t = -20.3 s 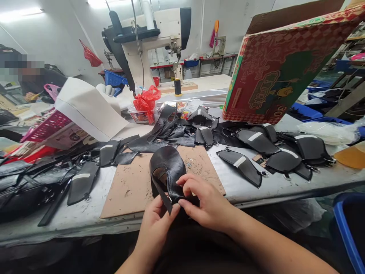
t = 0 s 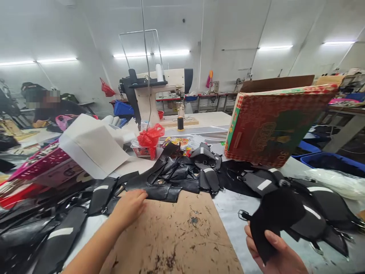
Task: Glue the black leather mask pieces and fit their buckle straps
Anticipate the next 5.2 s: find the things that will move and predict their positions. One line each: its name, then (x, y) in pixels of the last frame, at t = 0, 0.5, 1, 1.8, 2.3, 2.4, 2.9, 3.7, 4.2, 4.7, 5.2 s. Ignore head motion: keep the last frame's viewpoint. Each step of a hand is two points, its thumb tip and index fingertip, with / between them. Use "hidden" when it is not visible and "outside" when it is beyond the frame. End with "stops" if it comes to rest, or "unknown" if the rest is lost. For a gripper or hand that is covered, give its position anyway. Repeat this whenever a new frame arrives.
curved black leather piece with metal buckle: (274, 215) (283, 233) (320, 248) (276, 226) (250, 221) (251, 222) (249, 226) (245, 222) (241, 221) (234, 224) (238, 213)
black leather cut-out piece with straps: (145, 186) (148, 185) (166, 232) (170, 225) (171, 228) (171, 227) (170, 227) (169, 224) (169, 225) (169, 225) (172, 227)
left hand: (142, 205)/(149, 199) (141, 180)/(145, 180) (181, 261)/(193, 248) (216, 238)/(219, 238) (219, 237)/(219, 233) (217, 240)/(218, 233) (219, 235)/(211, 229) (218, 233)/(210, 228) (217, 235)/(210, 229) (220, 235)/(218, 228) (225, 226)/(219, 231)
right hand: (262, 229)/(259, 227) (269, 252)/(257, 253) (282, 254)/(280, 242) (250, 238)/(242, 228) (227, 232)/(229, 222) (226, 234)/(229, 223) (226, 235)/(226, 221) (224, 232)/(225, 223) (222, 231)/(219, 219) (221, 231)/(221, 218) (224, 235)/(225, 222)

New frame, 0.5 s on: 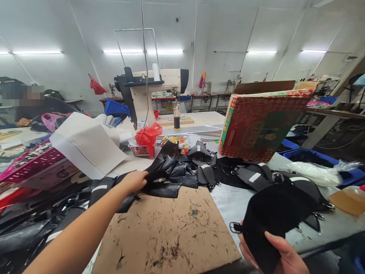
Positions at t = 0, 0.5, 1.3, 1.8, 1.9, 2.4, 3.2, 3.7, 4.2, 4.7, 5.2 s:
curved black leather piece with metal buckle: (273, 213) (300, 222) (267, 209) (245, 208) (246, 208) (244, 212) (241, 209) (237, 209) (232, 211) (235, 201) (234, 196)
black leather cut-out piece with straps: (149, 183) (170, 224) (174, 218) stops
left hand: (142, 178)/(145, 178) (185, 248)/(196, 237) (216, 225)/(218, 225) (219, 223)/(219, 220) (218, 226)/(218, 220) (220, 221)/(212, 218) (219, 220)/(211, 217) (218, 222)/(211, 218) (220, 221)/(218, 216) (224, 213)/(219, 219) (225, 212)/(218, 211)
right hand: (262, 229)/(252, 233) (272, 231)/(270, 222) (246, 220)/(239, 214) (226, 219)/(227, 211) (226, 220)/(227, 211) (225, 222)/(224, 210) (223, 220)/(223, 212) (221, 218)/(218, 209) (221, 218)/(220, 208) (224, 221)/(224, 210) (221, 211)/(222, 210)

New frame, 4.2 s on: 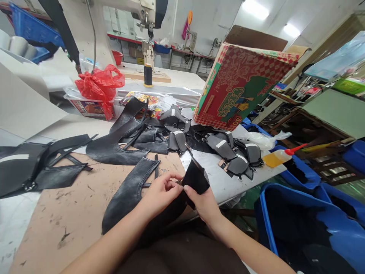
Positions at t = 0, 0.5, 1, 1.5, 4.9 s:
curved black leather piece with metal buckle: (196, 178) (200, 169) (199, 164) (194, 169) hidden
left hand: (184, 189)/(182, 184) (189, 181)/(183, 186) (189, 179)/(183, 179) (185, 176)/(180, 176) unknown
right hand: (185, 186)/(184, 176) (188, 189)/(188, 178) (186, 179)/(186, 177) (187, 187)/(189, 183) unknown

